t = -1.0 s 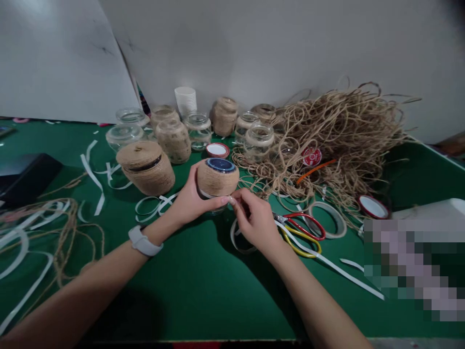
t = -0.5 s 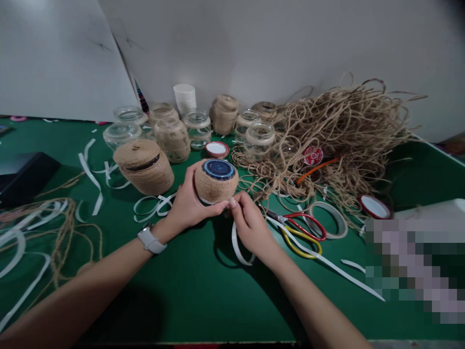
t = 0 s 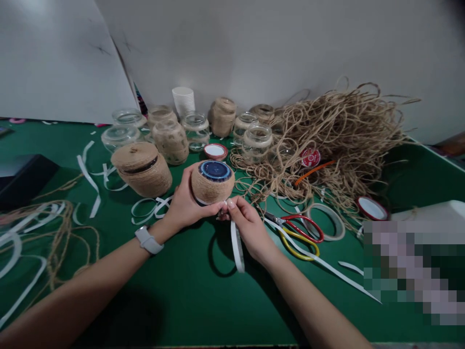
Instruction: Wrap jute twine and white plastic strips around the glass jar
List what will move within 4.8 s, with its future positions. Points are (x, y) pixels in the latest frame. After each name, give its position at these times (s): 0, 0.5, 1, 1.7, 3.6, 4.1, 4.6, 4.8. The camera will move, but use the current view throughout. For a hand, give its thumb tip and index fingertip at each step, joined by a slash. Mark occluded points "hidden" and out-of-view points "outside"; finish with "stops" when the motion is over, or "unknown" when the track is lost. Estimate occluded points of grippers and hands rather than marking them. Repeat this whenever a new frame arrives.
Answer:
twine-wrapped glass jar with blue lid: (213, 183) (207, 177) (208, 176) (208, 176) (211, 175) (229, 190) (231, 195) (232, 197)
thin roll of white tape: (237, 246) (232, 221) (229, 223) (234, 219) (218, 252) stops
left hand: (224, 203)/(205, 165) (221, 197)/(197, 158) (211, 207)/(198, 180) (238, 216)/(234, 229) (204, 187)/(194, 161) (232, 215)/(221, 182) (223, 201)/(217, 177) (220, 200)/(217, 177)
right hand: (227, 199)/(224, 210) (237, 198)/(236, 182) (239, 207)/(240, 185) (240, 209)/(238, 186) (230, 203)/(234, 191) (227, 204)/(240, 184) (228, 203)/(242, 187) (229, 203)/(242, 188)

